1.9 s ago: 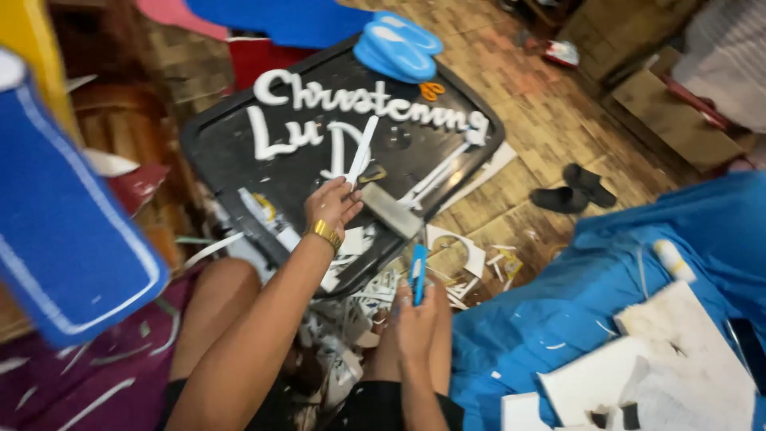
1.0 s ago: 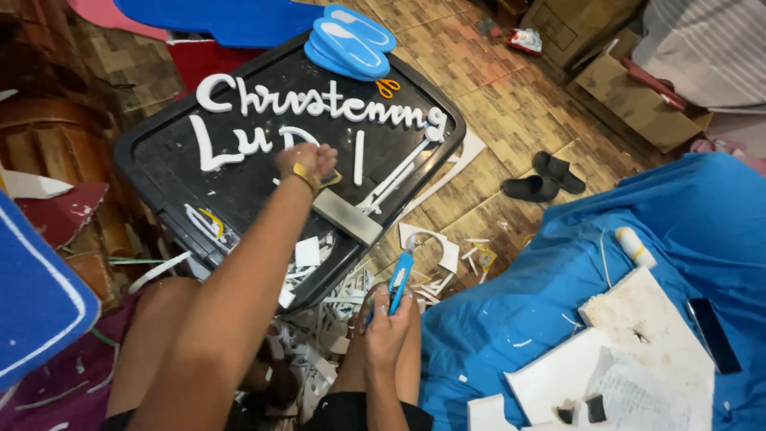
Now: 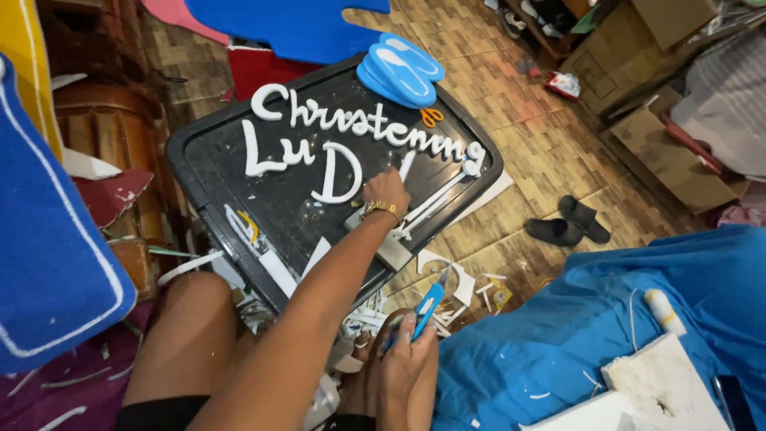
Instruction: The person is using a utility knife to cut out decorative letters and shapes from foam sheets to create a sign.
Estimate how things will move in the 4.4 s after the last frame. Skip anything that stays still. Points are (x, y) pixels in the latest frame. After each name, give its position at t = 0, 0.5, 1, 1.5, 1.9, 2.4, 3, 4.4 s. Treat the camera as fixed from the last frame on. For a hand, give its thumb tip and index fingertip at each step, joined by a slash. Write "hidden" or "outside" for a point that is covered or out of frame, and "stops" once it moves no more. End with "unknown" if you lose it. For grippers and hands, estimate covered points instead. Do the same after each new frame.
blue utility knife: (427, 308) (417, 310) (427, 309) (424, 314) (371, 309) (321, 305) (316, 316) (261, 308)
narrow white foam letter stroke: (406, 169) (327, 179) (382, 152) (363, 181) stops
wide white foam strip: (278, 272) (278, 272) (278, 272) (278, 272) (278, 272) (252, 310) (254, 304) (248, 313)
left hand: (395, 190)/(391, 184) (337, 209)/(332, 205) (374, 173)/(373, 169) (346, 193)/(337, 188) (261, 277)/(249, 276) (258, 293)/(255, 294) (260, 264)/(255, 256) (258, 269)/(258, 259)
right hand: (412, 318)/(406, 321) (401, 324)/(399, 326) (412, 320)/(408, 320) (408, 323)/(404, 327) (345, 322)/(359, 325) (297, 322)/(307, 338) (303, 334)/(314, 324) (267, 339)/(271, 297)

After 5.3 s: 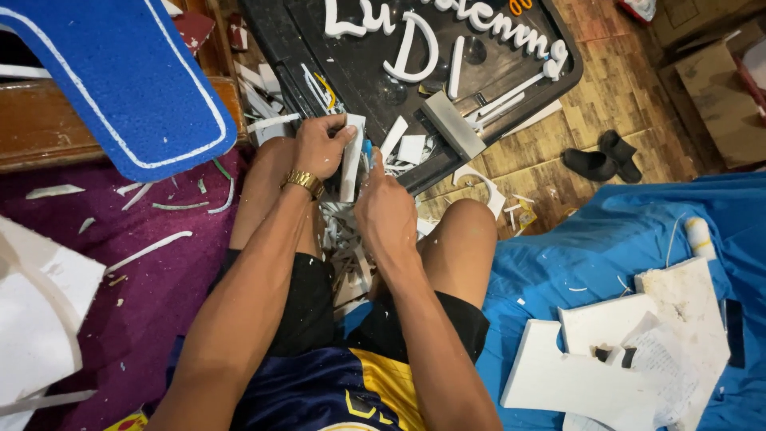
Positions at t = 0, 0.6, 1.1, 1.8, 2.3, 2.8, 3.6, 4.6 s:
blue utility knife: (367, 156) (371, 157) (370, 153) (367, 174) (371, 174) (370, 168) (371, 176) (363, 226)
wide white foam strip: (352, 158) (357, 155) (358, 153) (357, 150) (360, 148) (362, 138) (360, 134) (350, 123)
left hand: (351, 129)/(348, 121) (356, 135)/(350, 126) (359, 144)/(356, 134) (356, 140)/(352, 132) (360, 144)/(354, 134) (359, 151)/(354, 143) (358, 146)/(354, 138) (352, 137)/(345, 128)
right hand: (370, 184)/(377, 149) (371, 183)/(380, 152) (372, 181)/(378, 150) (369, 201)/(377, 169) (369, 203)/(380, 174) (369, 197)/(377, 166) (370, 203)/(378, 175) (371, 258)/(375, 221)

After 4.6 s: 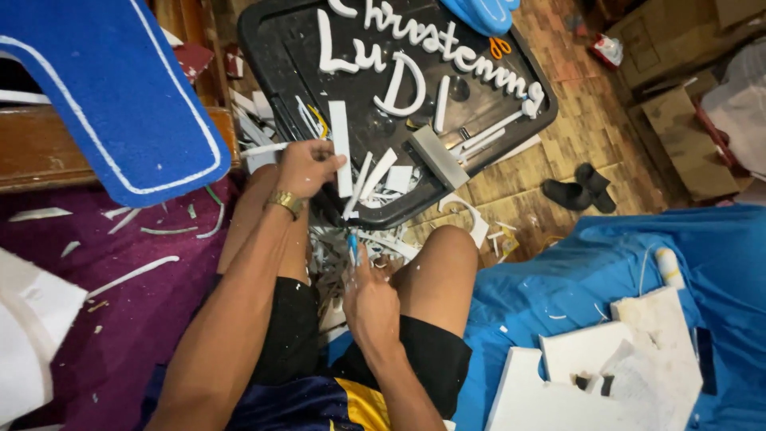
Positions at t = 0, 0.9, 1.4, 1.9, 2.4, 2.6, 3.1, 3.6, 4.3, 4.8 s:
blue utility knife: (353, 248) (407, 213) (417, 188) (413, 187) (408, 186) (400, 180) (408, 187) (402, 177) (394, 179) (389, 174)
wide white foam strip: (341, 148) (376, 179) (377, 171) (376, 170) (377, 171) (373, 169) (356, 156) (358, 163) stops
left hand: (343, 162)/(336, 153) (368, 163)/(359, 153) (378, 174)/(375, 161) (375, 173)/(374, 165) (376, 176)/(377, 168) (373, 174)/(374, 165) (357, 159)/(355, 149) (358, 163)/(356, 155) (360, 170)/(360, 161) (362, 169)/(360, 160)
right hand: (360, 279)/(364, 242) (385, 218)/(395, 223) (421, 208)/(422, 179) (427, 213)/(419, 179) (426, 211)/(415, 180) (422, 203)/(411, 178) (424, 210)/(417, 184) (416, 208)/(410, 173) (415, 209)/(404, 175) (409, 206)/(401, 175)

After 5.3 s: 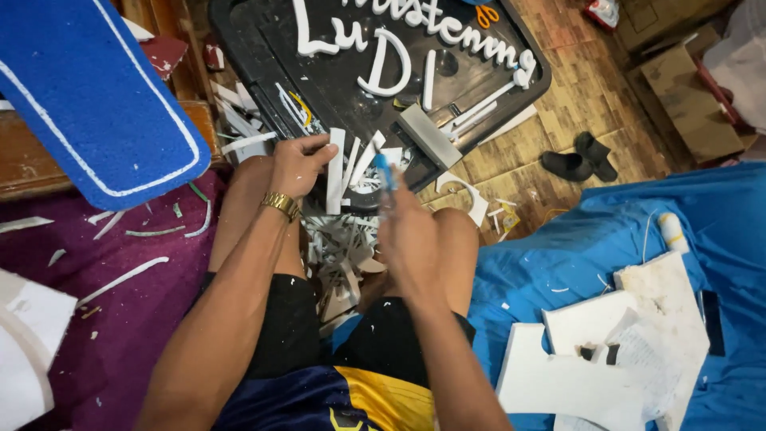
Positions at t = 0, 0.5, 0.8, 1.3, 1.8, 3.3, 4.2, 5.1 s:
blue utility knife: (384, 174) (356, 163) (351, 162) (349, 161) (346, 157) (346, 162) (349, 173) (344, 180)
right hand: (393, 211)/(395, 165) (358, 196)/(364, 157) (356, 195)/(363, 157) (354, 195)/(360, 158) (351, 186)/(355, 156) (352, 194)/(356, 161) (353, 205)/(359, 172) (348, 211)/(354, 178)

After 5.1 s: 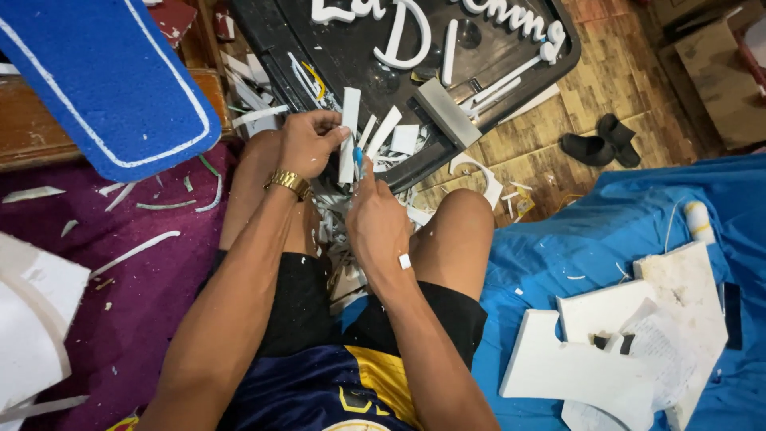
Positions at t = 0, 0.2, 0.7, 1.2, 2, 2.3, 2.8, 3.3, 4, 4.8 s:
blue utility knife: (358, 160) (355, 153) (361, 158) (358, 154) (358, 156) (357, 166) (356, 177) (393, 193) (438, 150) (411, 161)
wide white foam strip: (348, 135) (346, 134) (350, 122) (351, 120) (350, 111) (346, 109) (346, 114) (341, 108) (384, 196) (371, 135)
left hand: (345, 129)/(340, 121) (344, 128)/(338, 120) (350, 138)/(342, 127) (352, 138)/(345, 128) (350, 140)/(344, 131) (346, 137)/(341, 129) (346, 139)/(339, 130) (350, 134)/(341, 126) (377, 204)/(379, 195) (376, 144)/(376, 133)
right hand: (361, 193)/(368, 158) (359, 186)/(365, 154) (361, 191)/(371, 157) (362, 188)/(368, 156) (360, 191)/(367, 157) (359, 200)/(366, 164) (362, 214)/(367, 176) (387, 207)/(396, 201) (418, 161)/(436, 153) (428, 195)/(421, 163)

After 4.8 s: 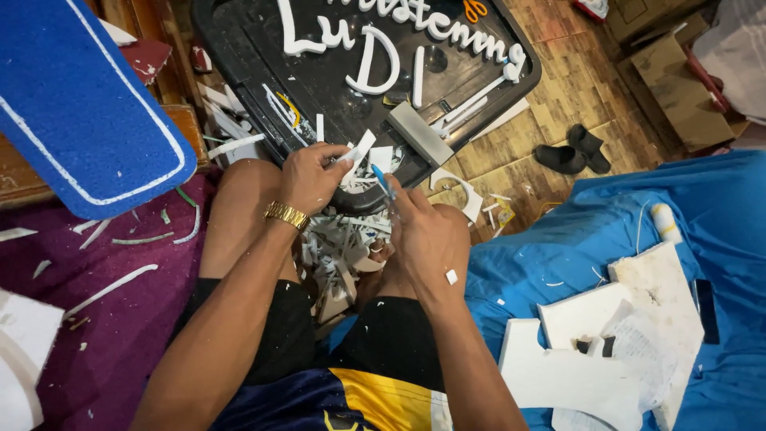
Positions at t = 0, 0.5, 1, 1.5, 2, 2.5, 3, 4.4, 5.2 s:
blue utility knife: (382, 181) (378, 180) (379, 180) (377, 180) (372, 170) (371, 166) (415, 195) (392, 187) (382, 180)
left hand: (350, 165)/(348, 154) (347, 164)/(348, 153) (346, 166)/(349, 156) (346, 165)/(348, 154) (344, 161)/(346, 150) (348, 155)/(347, 144) (309, 135)/(306, 134) (354, 170)/(356, 160) (348, 172)/(355, 166)
right hand: (400, 213)/(391, 182) (400, 211)/(387, 182) (400, 211)/(389, 181) (395, 208)/(386, 182) (386, 199)/(380, 171) (382, 197)/(378, 172) (397, 208)/(402, 210) (405, 214)/(399, 182) (401, 204)/(391, 187)

